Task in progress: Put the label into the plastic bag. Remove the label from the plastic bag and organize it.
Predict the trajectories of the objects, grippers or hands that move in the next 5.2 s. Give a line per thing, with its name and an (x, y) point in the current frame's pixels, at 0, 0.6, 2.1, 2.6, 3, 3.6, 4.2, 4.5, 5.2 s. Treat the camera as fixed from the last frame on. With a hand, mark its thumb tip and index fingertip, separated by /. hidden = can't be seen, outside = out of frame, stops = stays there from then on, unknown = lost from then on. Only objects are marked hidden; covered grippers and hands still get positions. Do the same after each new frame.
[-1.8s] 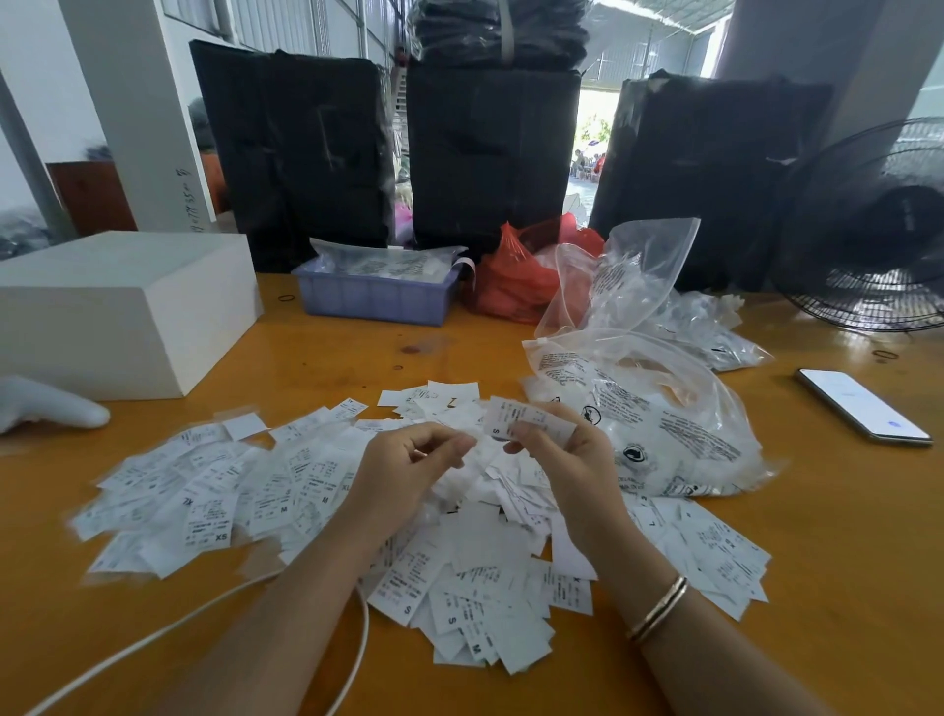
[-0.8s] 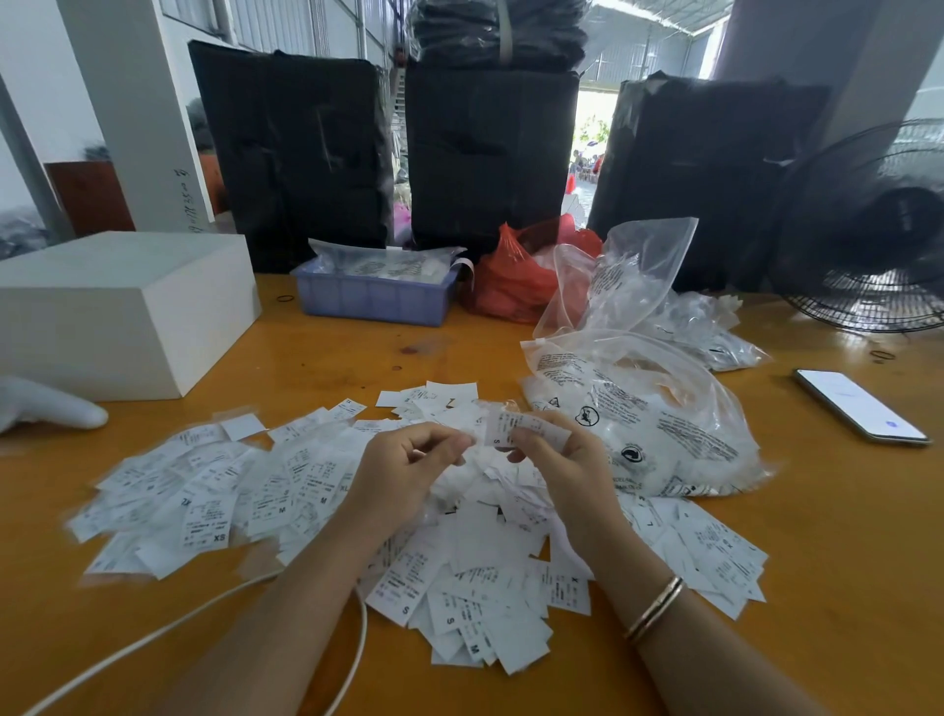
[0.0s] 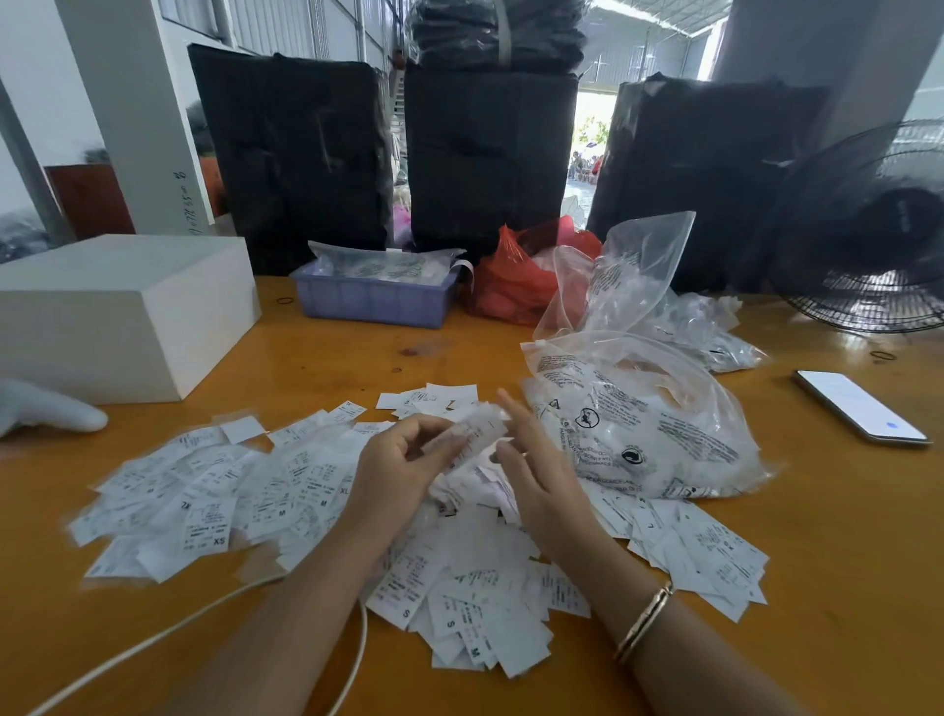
white printed label: hidden hidden hidden hidden (494, 425) (503, 416) (527, 410) (499, 418) (515, 407)
small clear plastic sleeve: hidden hidden (467, 427) (434, 430) (452, 426) (454, 429) (465, 421) (462, 424) (467, 410)
left hand: (467, 433)/(465, 430) (398, 428)/(392, 406) (446, 430)/(447, 432) (428, 422)/(421, 400) (443, 428)/(441, 412) (453, 434)/(447, 414) (457, 440)/(458, 416) (443, 427)/(444, 408) (447, 419)/(445, 408)
right hand: (496, 438)/(487, 386) (631, 377)/(611, 359) (496, 425)/(482, 421) (467, 414)/(466, 424) (502, 428)/(496, 422) (504, 431)/(496, 409) (511, 419)/(512, 412) (504, 419)/(492, 422) (513, 417)/(505, 427)

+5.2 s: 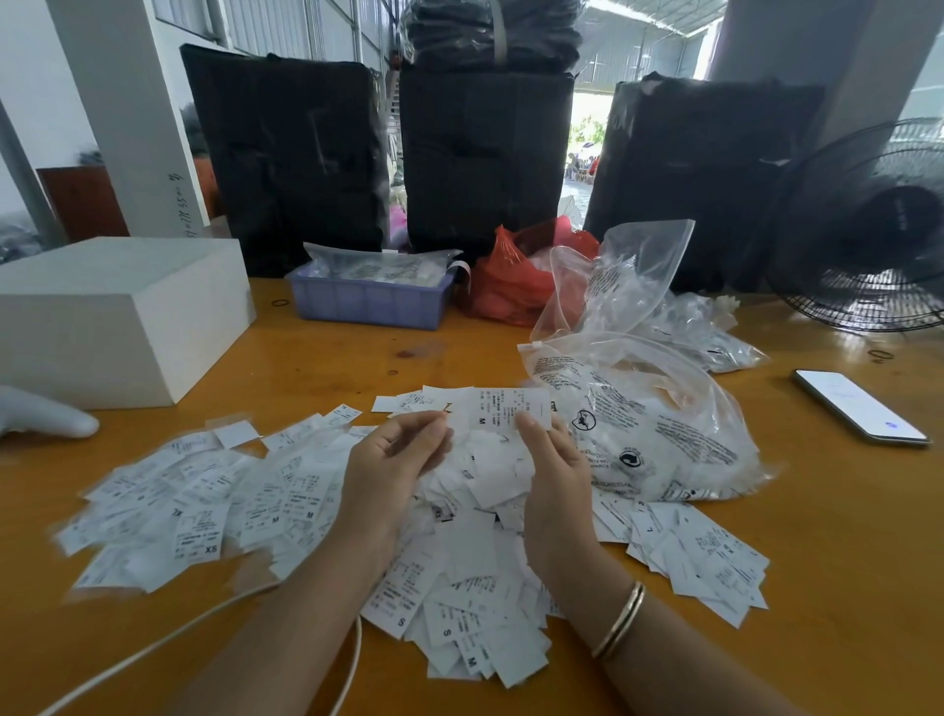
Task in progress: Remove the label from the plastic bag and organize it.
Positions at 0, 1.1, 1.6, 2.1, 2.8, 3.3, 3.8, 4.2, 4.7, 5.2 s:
white printed label: (512, 410) (495, 423) (479, 431) (445, 445) hidden hidden hidden hidden hidden hidden
small clear plastic sleeve: (463, 413) (462, 422) (469, 433) (443, 446) hidden hidden hidden hidden hidden hidden
white printed label: hidden hidden hidden hidden hidden hidden hidden hidden (505, 451) (503, 423)
small clear plastic sleeve: hidden hidden hidden hidden hidden (605, 395) (463, 429) (462, 450) (465, 436) (461, 429)
left hand: (442, 423)/(441, 411) (450, 432)/(445, 401) (454, 434)/(452, 413) (447, 429)/(437, 404) (371, 434)/(371, 419) (407, 444)/(417, 437) (477, 449)/(466, 404) (452, 451)/(450, 448) (452, 440)/(457, 433) (457, 449)/(458, 431)
right hand: (510, 420)/(502, 430) (474, 431)/(472, 429) (467, 446)/(469, 436) (474, 464)/(445, 424) (604, 405)/(611, 410) (620, 385)/(624, 417) (469, 438)/(462, 443) (466, 476)/(471, 461) (510, 435)/(510, 450) (505, 425)/(497, 436)

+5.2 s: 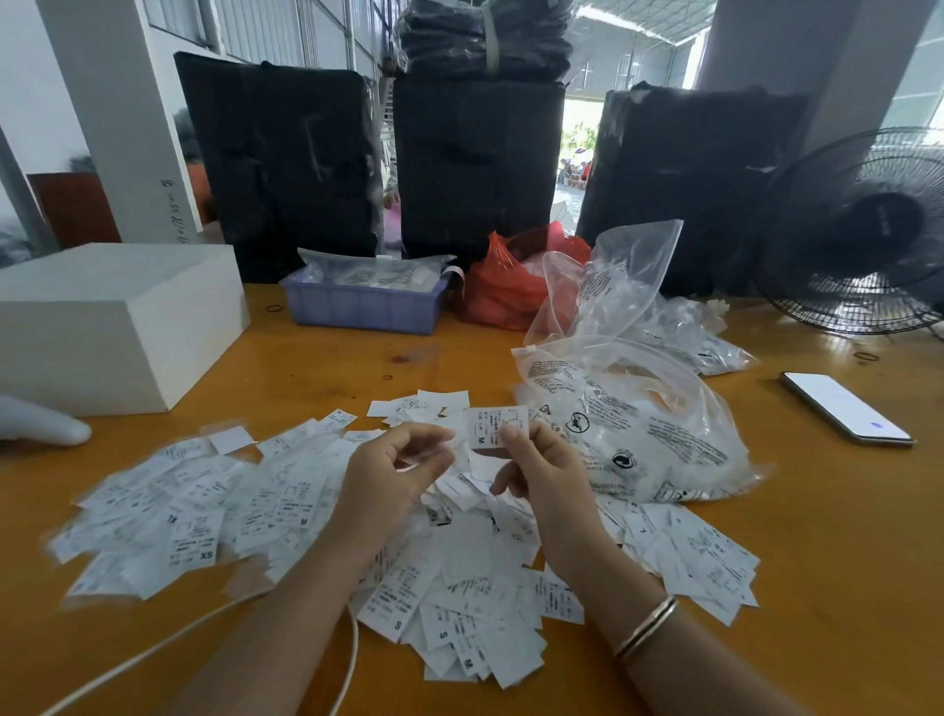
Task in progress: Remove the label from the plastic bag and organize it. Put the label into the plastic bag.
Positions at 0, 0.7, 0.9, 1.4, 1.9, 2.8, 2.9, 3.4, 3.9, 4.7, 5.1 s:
white printed label: (497, 427) (486, 441) (489, 444) (481, 452) (453, 450) hidden hidden hidden hidden hidden hidden
small clear plastic sleeve: (456, 433) (458, 440) (461, 443) (465, 450) (450, 451) hidden hidden hidden hidden hidden hidden
small clear plastic sleeve: hidden hidden hidden hidden hidden hidden hidden (604, 407) (547, 359) (428, 430) (454, 436)
left hand: (452, 452)/(453, 434) (445, 442)/(448, 424) (448, 443)/(453, 429) (447, 440)/(449, 431) (450, 443)/(453, 430) (370, 442)/(367, 414) (398, 444)/(407, 424) (457, 479)/(475, 472) (443, 445)/(455, 420) (419, 423)/(426, 425) (435, 434)/(452, 430)
right hand: (499, 428)/(491, 439) (485, 444)/(497, 472) (486, 448)/(491, 472) (480, 459)/(499, 487) (466, 466)/(450, 415) (599, 411)/(610, 418) (588, 414)/(610, 433) (614, 395)/(619, 424) (557, 373)/(554, 376) (455, 483)/(457, 481) (511, 446)/(511, 442)

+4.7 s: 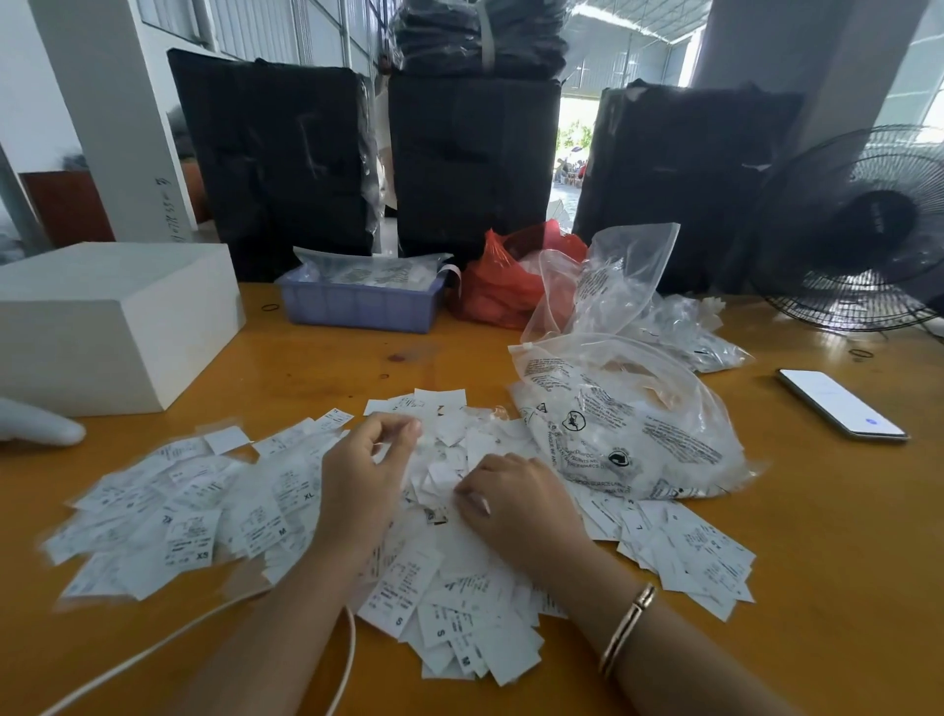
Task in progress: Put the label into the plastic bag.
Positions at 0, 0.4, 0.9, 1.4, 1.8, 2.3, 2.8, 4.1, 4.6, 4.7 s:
white printed label: hidden (498, 448) (513, 440) (510, 441) (502, 451) (489, 474) (441, 459) (330, 470) stops
small clear plastic sleeve: (425, 428) (451, 434) (466, 448) (468, 446) (465, 449) (471, 473) (438, 460) (330, 470) stops
small clear plastic sleeve: hidden hidden hidden hidden hidden hidden hidden (519, 386) (466, 443) (467, 443)
left hand: (415, 421)/(423, 423) (432, 432)/(448, 428) (457, 456)/(455, 433) (464, 462)/(459, 435) (462, 466)/(461, 439) (473, 472)/(474, 458) (456, 449)/(456, 437) (448, 439)/(460, 430) (451, 461)/(467, 426) (449, 466)/(470, 427)
right hand: (452, 481)/(454, 479) (508, 444)/(508, 440) (509, 440)/(521, 422) (504, 442)/(499, 425) (489, 449)/(484, 444) (479, 479)/(464, 425) (464, 480)/(439, 429) (537, 392)/(532, 367) (480, 451)/(464, 435) (479, 452)/(465, 434)

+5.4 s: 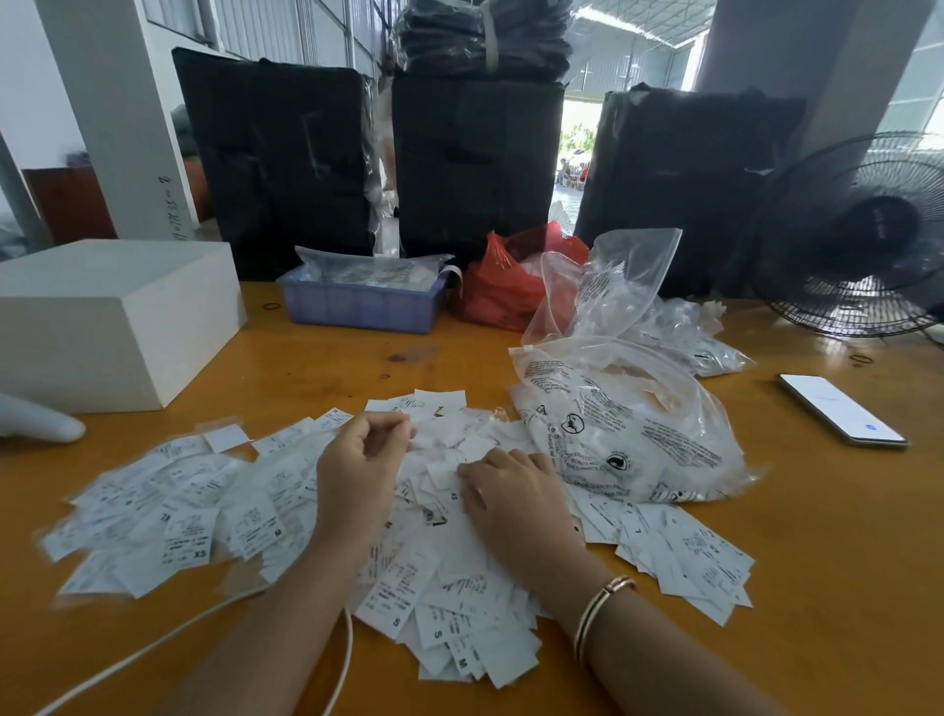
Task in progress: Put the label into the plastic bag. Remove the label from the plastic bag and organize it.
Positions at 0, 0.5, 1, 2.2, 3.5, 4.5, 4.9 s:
small clear plastic sleeve: (422, 433) (423, 435) (448, 432) (457, 432) stops
left hand: (403, 421)/(410, 418) (408, 433)/(400, 409) (404, 439)/(436, 422) (442, 439)/(444, 424) (440, 436)/(439, 418) (436, 434)/(443, 425) (439, 431)/(448, 427)
right hand: (461, 472)/(456, 463) (451, 474)/(449, 475) (507, 447)/(511, 432) (500, 447)/(505, 426) (497, 449)/(500, 431) (516, 440)/(515, 417) (497, 447)/(497, 426)

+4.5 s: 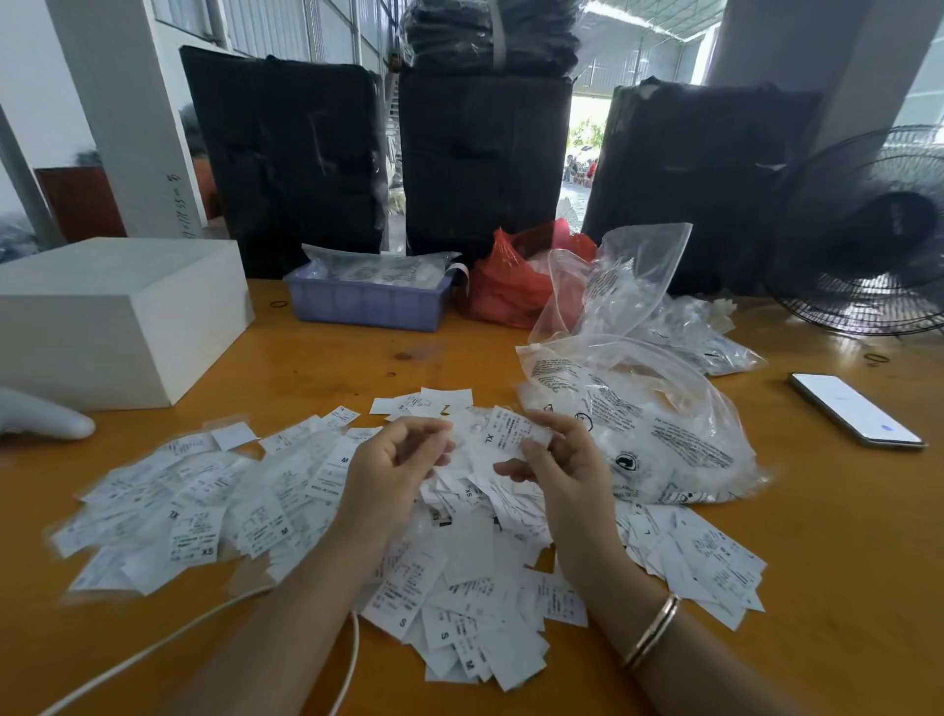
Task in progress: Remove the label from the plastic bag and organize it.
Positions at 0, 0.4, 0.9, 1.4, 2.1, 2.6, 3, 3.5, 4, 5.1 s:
white printed label: (516, 434) (498, 441) (493, 445) (490, 446) (503, 439) (501, 439) (502, 437) (504, 438) (497, 444) (472, 450)
small clear plastic sleeve: (463, 433) (466, 436) (465, 439) (459, 439) (464, 434) (467, 433) (472, 436) (470, 432) (473, 438) (466, 452)
left hand: (443, 433)/(450, 424) (446, 430)/(455, 426) (444, 432)/(453, 425) (452, 444)/(445, 411) (453, 444)/(451, 421) (460, 452)/(461, 427) (468, 460)/(469, 425) (462, 447)/(462, 430) (461, 446)/(464, 430) (469, 457)/(469, 435)
right hand: (523, 439)/(522, 417) (504, 447)/(504, 425) (496, 452)/(498, 431) (490, 460)/(493, 434) (508, 449)/(509, 426) (502, 450)/(507, 424) (506, 447)/(509, 421) (508, 448)/(518, 416) (500, 454)/(503, 431) (485, 458)/(487, 441)

